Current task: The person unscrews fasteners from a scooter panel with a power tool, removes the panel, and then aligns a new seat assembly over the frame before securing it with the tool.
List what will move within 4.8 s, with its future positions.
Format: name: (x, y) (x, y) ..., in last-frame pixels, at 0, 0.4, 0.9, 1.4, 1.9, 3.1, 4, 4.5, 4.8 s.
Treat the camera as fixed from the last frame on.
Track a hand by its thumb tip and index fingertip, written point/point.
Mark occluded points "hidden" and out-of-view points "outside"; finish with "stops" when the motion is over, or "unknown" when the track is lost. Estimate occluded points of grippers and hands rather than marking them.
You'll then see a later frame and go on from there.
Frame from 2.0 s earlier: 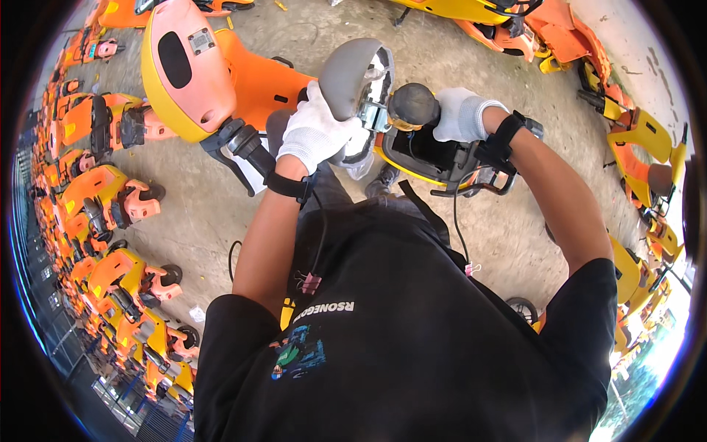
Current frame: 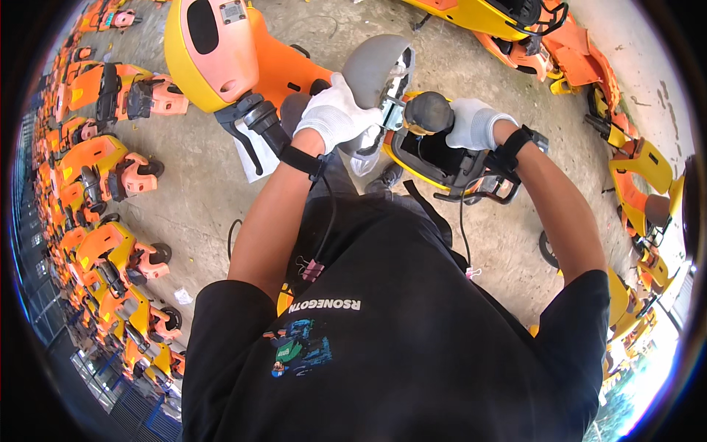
yellow and black cordless impact driver: (428, 114) (427, 120) (429, 121) (453, 120) (457, 104) (445, 108) (451, 114) (464, 108) (510, 129)
left hand: (377, 116)/(336, 89) (378, 116)/(337, 89) (385, 116)/(342, 88) (389, 117)/(339, 84) (389, 119)/(338, 84) (388, 119)/(341, 89) (392, 118)/(343, 89) (393, 118)/(344, 89) (394, 108)/(348, 73)
right hand: (451, 141)/(450, 128) (452, 140)/(450, 127) (454, 142)/(451, 130) (475, 142)/(468, 128) (475, 131)/(473, 119) (472, 123)/(464, 110) (473, 124)/(464, 109) (482, 122)/(473, 110) (521, 153)/(515, 134)

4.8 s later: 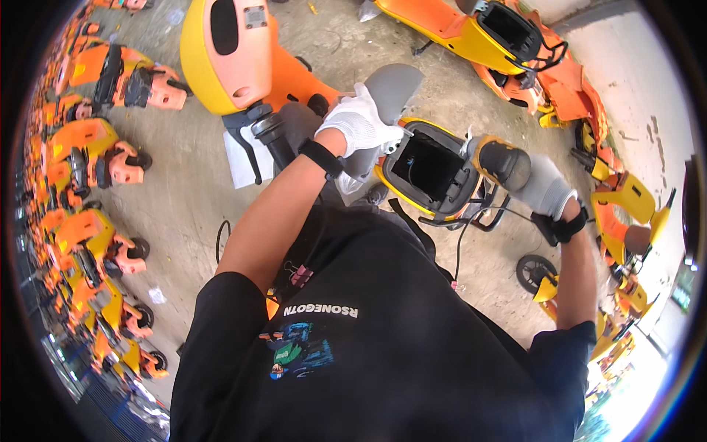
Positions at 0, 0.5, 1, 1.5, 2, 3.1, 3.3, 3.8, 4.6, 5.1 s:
yellow and black cordless impact driver: (500, 162) (461, 272) (434, 271) (431, 261) (439, 260) (507, 282) hidden hidden hidden hidden
plastic-lined cardboard box of screws: hidden hidden hidden hidden hidden (342, 126) (342, 126) (342, 126) (345, 140) (320, 205)
left hand: (394, 133)/(354, 93) (395, 142)/(361, 97) (379, 129)/(351, 88) (374, 141)/(341, 104) (376, 166)/(337, 143) (325, 239)/(324, 245) (339, 234)/(336, 238) (345, 180)/(346, 187) (337, 173)/(334, 179) (332, 232)/(333, 233)
right hand: (508, 185)/(504, 167) (459, 292)/(461, 282) (435, 287)/(435, 281) (429, 280)/(430, 278) (433, 279)/(434, 279) (488, 293)/(489, 290) unknown

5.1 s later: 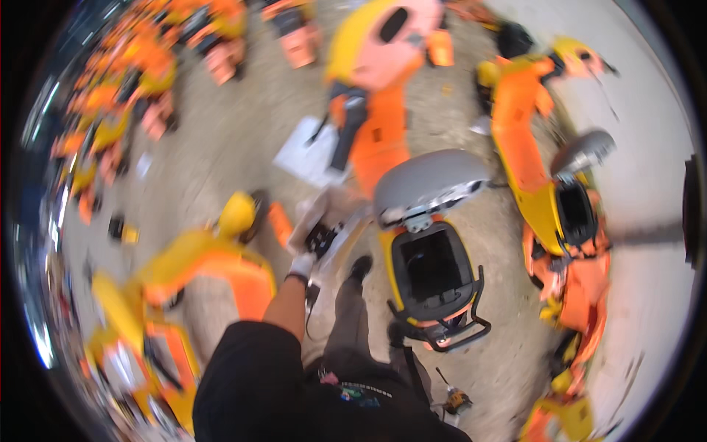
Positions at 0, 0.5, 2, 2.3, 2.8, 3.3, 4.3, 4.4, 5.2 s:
yellow and black cordless impact driver: hidden hidden hidden (340, 404) (320, 417) (307, 441) hidden hidden hidden
plastic-lined cardboard box of screws: (327, 227) (312, 302) outside outside outside (197, 430) (168, 338) (171, 334) (228, 305)
left hand: (314, 254)/(314, 257) (312, 337)/(312, 334) outside outside outside (211, 439)/(213, 438) (173, 344)/(175, 347) (175, 340)/(178, 342) (216, 304)/(217, 301)

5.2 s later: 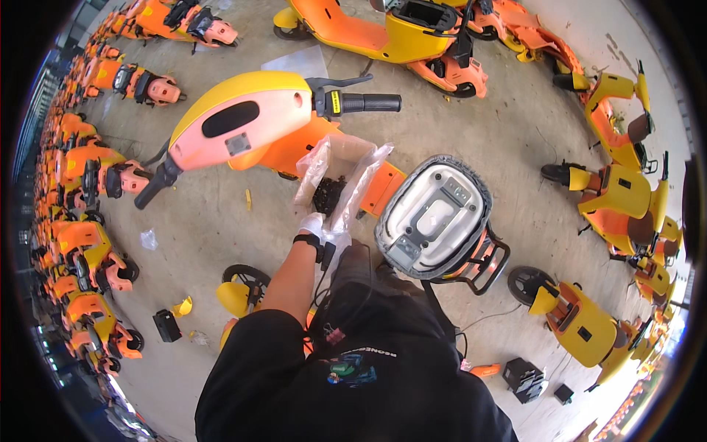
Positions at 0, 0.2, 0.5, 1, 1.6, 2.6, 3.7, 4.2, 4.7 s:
yellow and black cordless impact driver: hidden (448, 337) (438, 348) (421, 361) (408, 367) (410, 362) (406, 359) (411, 349) (409, 350)
plastic-lined cardboard box of screws: (337, 182) (342, 179) (341, 185) (346, 157) stops
left hand: (324, 217)/(321, 220) (321, 209)/(323, 215) (322, 212)/(322, 216) (332, 185)/(335, 188) (340, 172)/(337, 164) (339, 156)/(341, 158) (386, 257)/(396, 245) (391, 260)/(401, 246) (404, 251)/(392, 245)
right hand: (441, 344)/(449, 331) (433, 349)/(443, 336) (420, 358)/(434, 349) (400, 366)/(412, 362) (388, 372)/(399, 368) (394, 366)/(407, 360) (394, 364)/(397, 361) (403, 357)/(403, 352) (400, 356)/(400, 353)

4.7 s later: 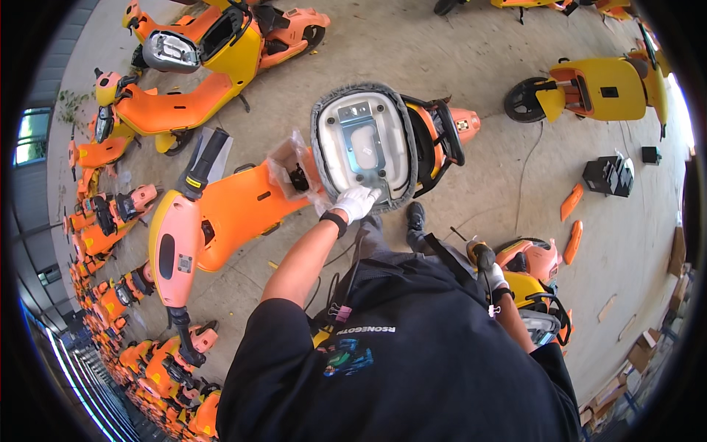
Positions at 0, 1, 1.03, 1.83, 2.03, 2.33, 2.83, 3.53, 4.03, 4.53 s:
yellow and black cordless impact driver: (481, 255) (524, 278) (528, 277) (453, 237) (450, 241) (444, 256) (441, 261) (442, 211) (394, 220) (372, 230)
grey scooter seat with metal hinge: (363, 146) (363, 149) (363, 149) (365, 149) (366, 147) (371, 153) (368, 154) (315, 186) (286, 204) (279, 192)
left hand: (379, 193)/(369, 197) (371, 202)/(361, 207) (371, 202)/(361, 207) (352, 171)/(345, 171) (331, 116)/(318, 112) (342, 99)/(339, 89) (343, 109)/(345, 114) (276, 210)/(273, 203) (250, 232)/(243, 235) (253, 213)/(245, 215)
right hand: (478, 268)/(476, 265) (502, 297)/(507, 273) (507, 299)/(513, 275) (448, 261)/(445, 237) (444, 263)/(441, 240) (436, 279)/(435, 260) (430, 283)/(431, 263) (451, 234)/(446, 213) (407, 229)/(402, 206) (383, 242)/(382, 223)

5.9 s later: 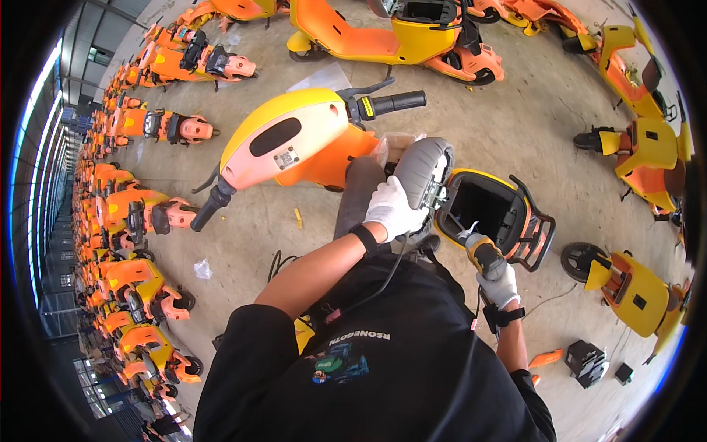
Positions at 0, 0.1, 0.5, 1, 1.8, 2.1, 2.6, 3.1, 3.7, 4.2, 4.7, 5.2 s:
yellow and black cordless impact driver: (485, 256) (485, 257) (487, 260) (485, 261) (536, 295) (550, 317) (548, 313) (544, 319) (542, 317) (525, 313) (487, 301) (454, 275)
grey scooter seat with metal hinge: (420, 185) (417, 186) (410, 188) (410, 187) (418, 185) (418, 185) (418, 185) (418, 185) (418, 185) (418, 185) (400, 184) (387, 190)
small black screw: hidden hidden hidden hidden hidden (430, 169) (429, 174) (435, 178) (444, 173) hidden hidden hidden
left hand: (422, 212)/(393, 188) (423, 212)/(390, 189) (396, 211)/(366, 185) (385, 183)/(359, 179) (433, 177)/(434, 181) (425, 162)/(430, 169) (425, 167)/(431, 172) (432, 171)/(435, 178) (443, 165)/(447, 173) (468, 170)/(471, 176) (441, 195)/(445, 197) (428, 200)/(432, 201)
right hand: (478, 274)/(484, 261) (477, 276)/(484, 261) (479, 277)/(488, 262) (479, 275)/(486, 266) (514, 315)/(527, 294) (524, 329)/(544, 304) (523, 326)/(537, 300) (525, 332)/(540, 311) (522, 324)/(533, 309) (506, 326)/(520, 310) (480, 308)/(482, 298) (455, 289)/(466, 273)

